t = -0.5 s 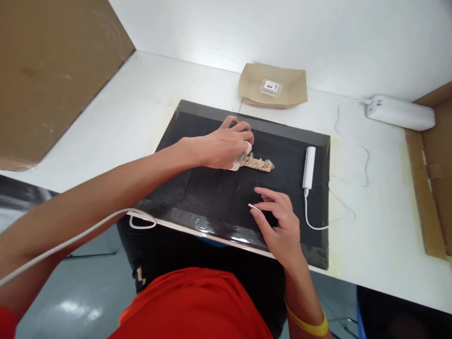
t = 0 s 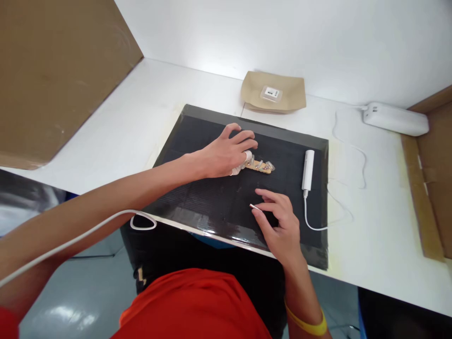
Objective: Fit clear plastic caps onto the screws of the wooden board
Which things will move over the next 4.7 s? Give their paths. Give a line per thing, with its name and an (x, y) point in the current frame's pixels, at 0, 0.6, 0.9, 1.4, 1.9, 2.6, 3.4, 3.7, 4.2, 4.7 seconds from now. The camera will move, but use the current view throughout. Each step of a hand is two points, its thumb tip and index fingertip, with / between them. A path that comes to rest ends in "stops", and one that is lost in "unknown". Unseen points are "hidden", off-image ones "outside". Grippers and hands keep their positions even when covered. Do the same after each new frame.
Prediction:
clear grey plastic cap: (244, 163) (225, 164) (206, 167) (207, 165) (207, 165) (207, 165) (207, 165) (205, 166) (209, 160) (225, 124)
small flat white stick: (255, 207) (254, 207) (254, 208) (253, 208) (254, 207) (254, 210) (250, 210) (252, 208) (250, 207) (252, 179)
left hand: (232, 157)/(239, 159) (220, 168)/(222, 167) (204, 170)/(202, 168) (209, 172)/(213, 159) (179, 167)/(184, 155) (157, 284)/(168, 249) (208, 179)/(212, 164) (208, 172)/(211, 168) (210, 166)/(213, 165) (229, 131)/(230, 132)
right hand: (255, 207)/(254, 209) (255, 208)/(254, 210) (255, 208)/(253, 210) (254, 209)/(252, 210) (255, 209)/(254, 209) (255, 213)/(255, 211) (251, 208)/(248, 208) (250, 207)/(249, 206) (251, 205)/(250, 205) (253, 178)/(252, 178)

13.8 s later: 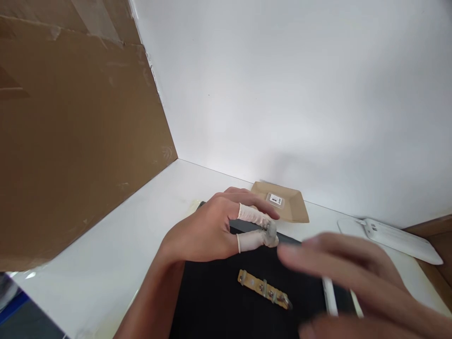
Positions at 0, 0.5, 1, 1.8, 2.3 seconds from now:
clear grey plastic cap: (271, 233) (274, 238) (271, 235) (260, 228) (251, 221)
small flat white stick: hidden hidden (354, 300) (306, 276) (308, 249)
left hand: (274, 241)/(279, 242) (275, 250)/(282, 254) (271, 248)/(278, 249) (263, 240)/(272, 238) (258, 233)/(269, 226)
right hand: (319, 299)/(300, 293) (338, 328)/(327, 292) (341, 256)/(327, 258) (302, 264)/(308, 268) (299, 240)/(304, 240)

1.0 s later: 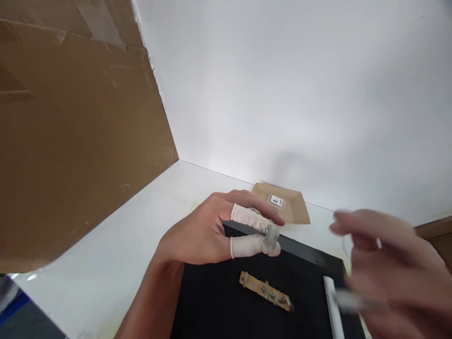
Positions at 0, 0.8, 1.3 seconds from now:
clear grey plastic cap: (272, 236) (261, 230) (253, 223)
small flat white stick: (357, 302) (308, 278) (310, 250)
left hand: (272, 250)/(280, 250) (265, 242)/(273, 239) (259, 234)/(270, 228)
right hand: (343, 258)/(328, 259) (304, 266)/(310, 270) (301, 241)/(305, 242)

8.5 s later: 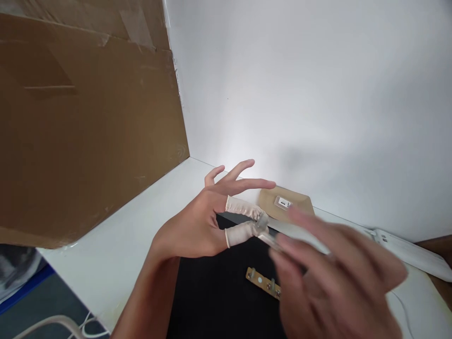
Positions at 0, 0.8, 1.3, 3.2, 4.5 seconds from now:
clear grey plastic cap: (261, 223) (272, 227) (285, 239) stops
small flat white stick: (270, 241) (277, 260) (313, 240) (287, 307) (302, 283)
left hand: (259, 226)/(265, 235) (261, 220)/(267, 231) (273, 233)/(277, 245) (258, 229)/(276, 250) (261, 231)/(272, 251)
right hand: (272, 239)/(266, 235) (291, 261)/(274, 249) (332, 254)/(321, 245) (307, 281)/(286, 274) (314, 273)/(295, 267)

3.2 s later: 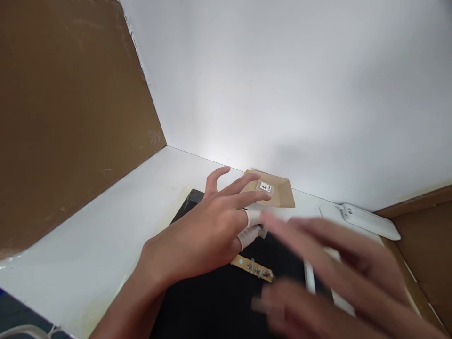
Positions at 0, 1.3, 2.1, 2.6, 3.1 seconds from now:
small flat white stick: (263, 305) (279, 276) (252, 330) (257, 313) (262, 296)
left hand: (238, 220)/(256, 239) (241, 221)/(252, 240) (235, 220)/(251, 239) (242, 222)/(256, 237) (246, 225)/(256, 239)
right hand: (284, 275)/(263, 269) (291, 263)/(273, 259) (277, 281)/(261, 284) (280, 294)/(260, 290) (288, 264)/(265, 251)

